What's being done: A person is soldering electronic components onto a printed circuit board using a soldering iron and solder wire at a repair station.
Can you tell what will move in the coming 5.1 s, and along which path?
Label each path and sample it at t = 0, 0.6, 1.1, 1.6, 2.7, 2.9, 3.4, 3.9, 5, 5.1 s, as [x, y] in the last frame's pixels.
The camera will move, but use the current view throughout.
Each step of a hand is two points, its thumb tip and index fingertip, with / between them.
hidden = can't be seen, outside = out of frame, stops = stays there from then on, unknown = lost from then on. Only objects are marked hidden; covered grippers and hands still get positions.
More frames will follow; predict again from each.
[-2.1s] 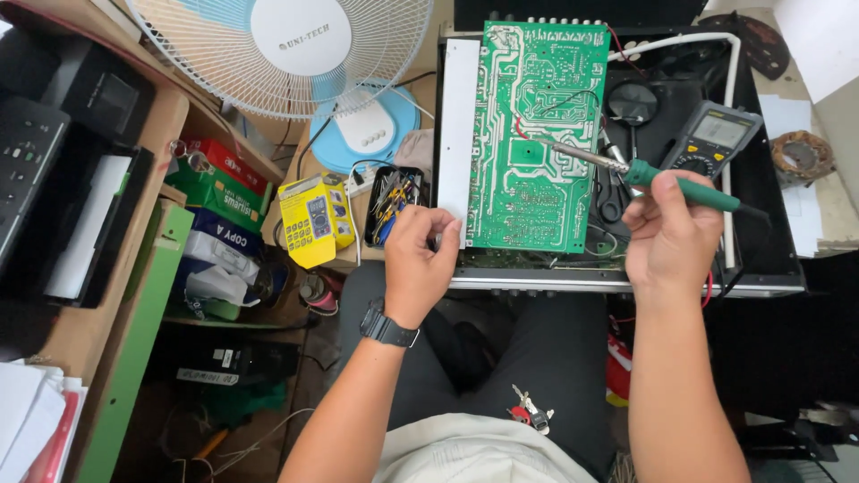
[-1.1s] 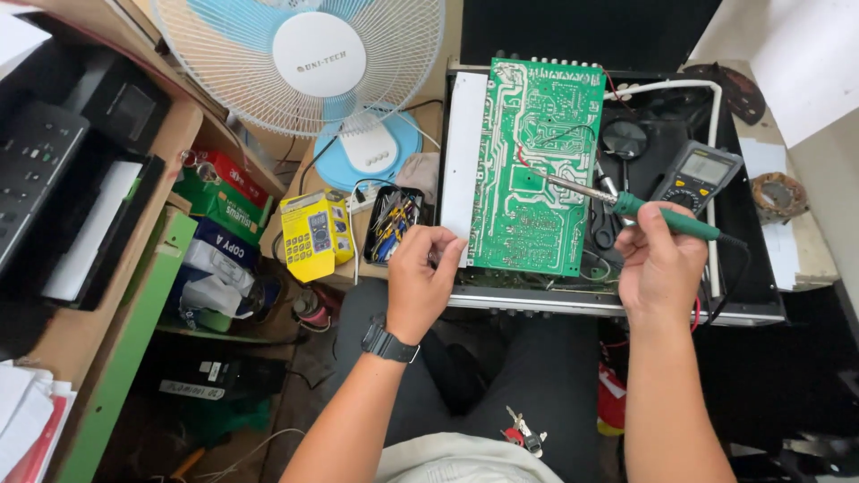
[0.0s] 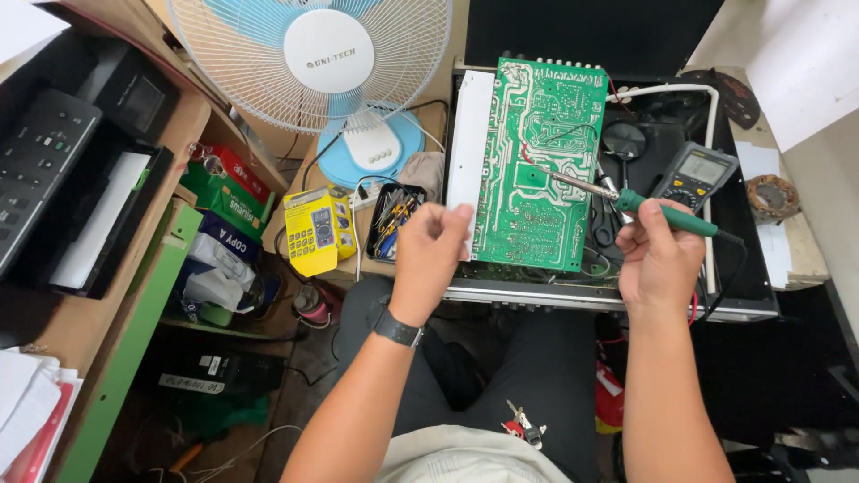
green-handled soldering iron: [629, 201] [630, 202] [631, 201] [629, 205] [636, 202] [639, 201] [644, 206] [633, 206] [613, 157] [615, 147]
left hand: [465, 208]/[457, 236] [460, 219]/[485, 215] [446, 219]/[461, 229] [457, 212]/[463, 216] [442, 211]/[439, 227] [434, 210]/[438, 221] [449, 217]/[448, 224] [449, 217]/[452, 223] [459, 171]/[455, 184] [459, 160]/[459, 172]
right hand: [648, 201]/[652, 206] [648, 201]/[652, 205] [648, 201]/[651, 207] [647, 203]/[653, 204] [655, 206]/[654, 200] [662, 207]/[657, 198] [674, 202]/[658, 206] [662, 205]/[650, 199] [622, 178]/[627, 153] [623, 166]/[629, 145]

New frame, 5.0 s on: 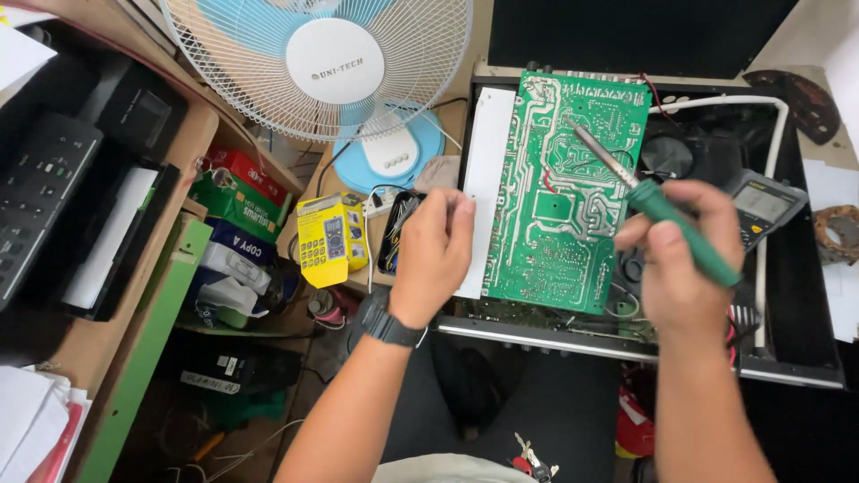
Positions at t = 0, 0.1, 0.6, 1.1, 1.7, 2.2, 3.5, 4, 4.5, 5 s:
green-handled soldering iron: [648, 197] [652, 182] [646, 181] [629, 187] [620, 190] [618, 189] [616, 189] [617, 188] [632, 182] [627, 187]
thin solder wire: hidden hidden [494, 182] [508, 190] [511, 190] [511, 191] [507, 164] [498, 178] stops
left hand: [468, 205]/[464, 217] [469, 190]/[469, 203] [501, 170]/[500, 167] [507, 177]/[506, 175] [500, 183]/[505, 179] [498, 185]/[503, 183] [486, 182]/[503, 160] [488, 169]/[489, 171] stops
right hand: [658, 226]/[666, 191] [661, 206]/[670, 180] [666, 182]/[668, 177] [654, 185]/[651, 186] [643, 185]/[642, 184] [640, 184]/[638, 183] [638, 185]/[637, 184] [638, 186]/[635, 184] [658, 184]/[653, 180] [651, 185]/[648, 185]

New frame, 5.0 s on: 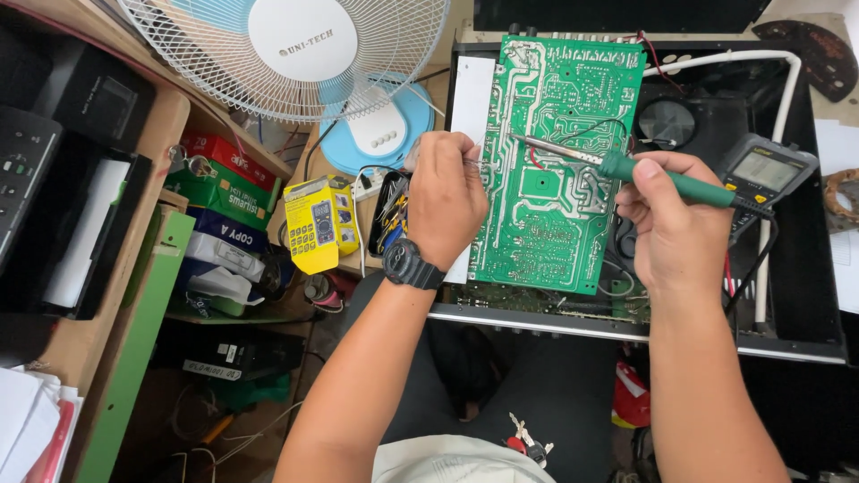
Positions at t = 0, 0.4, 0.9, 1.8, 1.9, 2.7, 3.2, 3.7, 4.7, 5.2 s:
green-handled soldering iron: [617, 165] [618, 171] [636, 174] [627, 239] [624, 240] [618, 242] [611, 242] [612, 243] [605, 235] [599, 233]
thin solder wire: [481, 164] [482, 164] [468, 172] hidden hidden [453, 242] [455, 240] [456, 240] [476, 210] [477, 209]
left hand: [465, 153]/[470, 156] [469, 152]/[471, 155] [463, 151]/[462, 157] [443, 218]/[446, 223] [442, 231]/[448, 237] [457, 235]/[457, 235] [459, 238]/[459, 235] [459, 237]/[458, 235] [471, 214]/[475, 207] [468, 213]/[474, 203]
right hand: [643, 162]/[640, 161] [646, 165]/[646, 170] [663, 172]/[663, 174] [653, 242]/[657, 239] [650, 243]/[653, 239] [644, 246]/[646, 238] [637, 246]/[640, 238] [638, 248]/[640, 242] [625, 243]/[635, 235] [617, 242]/[629, 231]

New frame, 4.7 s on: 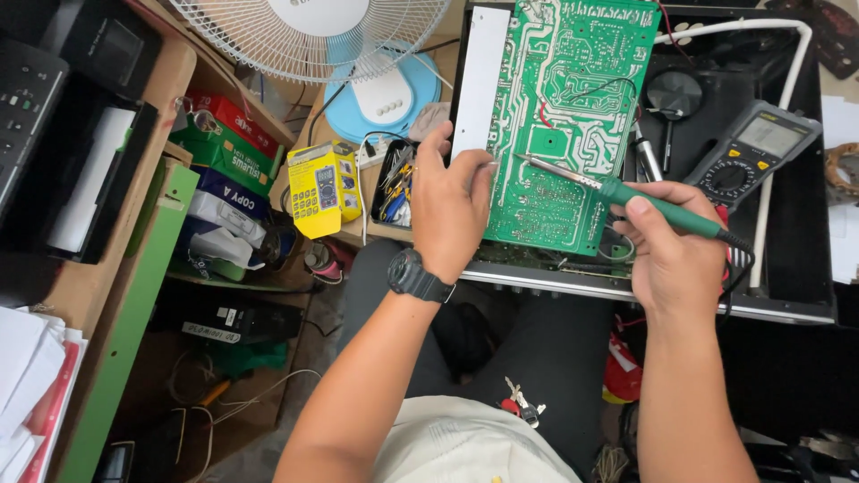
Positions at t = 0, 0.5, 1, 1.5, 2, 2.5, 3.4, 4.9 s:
thin solder wire: [489, 164] [489, 163] [490, 162] [491, 161] [489, 157] [477, 148] [464, 141] [476, 192]
left hand: [483, 168]/[488, 161] [480, 167]/[487, 156] [484, 166]/[489, 157] [485, 165]/[489, 156] [481, 162]/[486, 151] [472, 150]/[474, 143] [449, 152]/[452, 149] [474, 197]/[474, 195]

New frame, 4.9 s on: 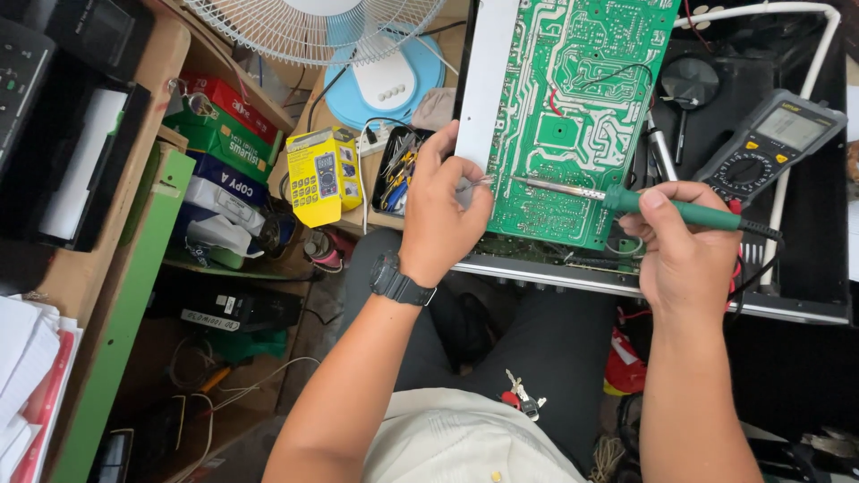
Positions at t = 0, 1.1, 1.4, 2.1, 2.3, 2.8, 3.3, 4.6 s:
thin solder wire: [481, 182] [459, 169] [460, 165] [471, 184] [471, 189] [476, 194] [476, 193] [472, 187]
left hand: [478, 187]/[478, 186] [467, 175]/[460, 179] [469, 173]/[461, 181] [476, 185]/[473, 192] [479, 190]/[475, 196] [482, 197]/[481, 202] [485, 195]/[483, 201] [480, 188]/[477, 191]
right hand: [650, 192]/[652, 194] [653, 193]/[653, 196] [646, 196]/[648, 198] [638, 193]/[641, 197] stops

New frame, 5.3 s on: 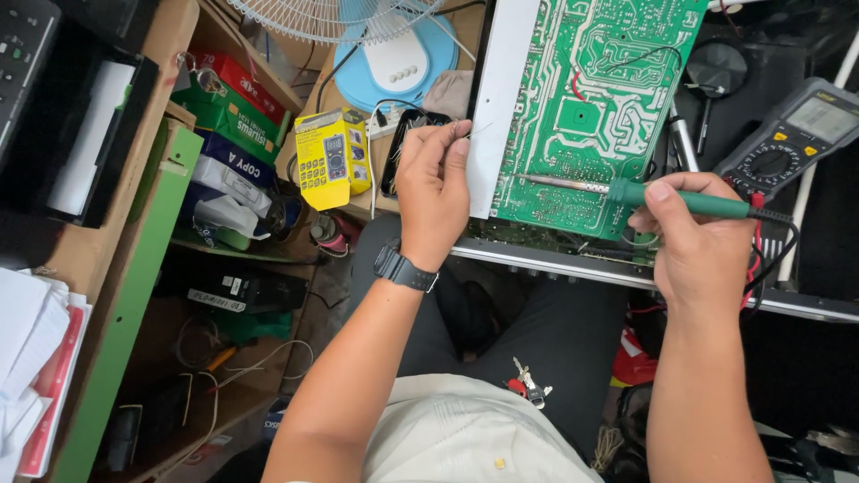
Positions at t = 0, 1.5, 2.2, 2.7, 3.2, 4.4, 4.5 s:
green-handled soldering iron: [624, 192] [649, 182] [645, 201] [648, 202] [699, 180] [734, 32] [736, 34]
thin solder wire: [475, 131] hidden [460, 195] [478, 170] [475, 188] stops
left hand: [459, 144]/[465, 123] outside [450, 197]/[451, 194] [484, 179]/[480, 183] [482, 185]/[481, 187] [487, 191]/[489, 188] [487, 191]/[489, 188]
right hand: [657, 183]/[659, 187] [689, 175]/[692, 182] [679, 183]/[681, 187] [685, 183]/[687, 187] [753, 164]/[746, 168] [795, 1]/[784, 27] [798, 3]/[788, 33]

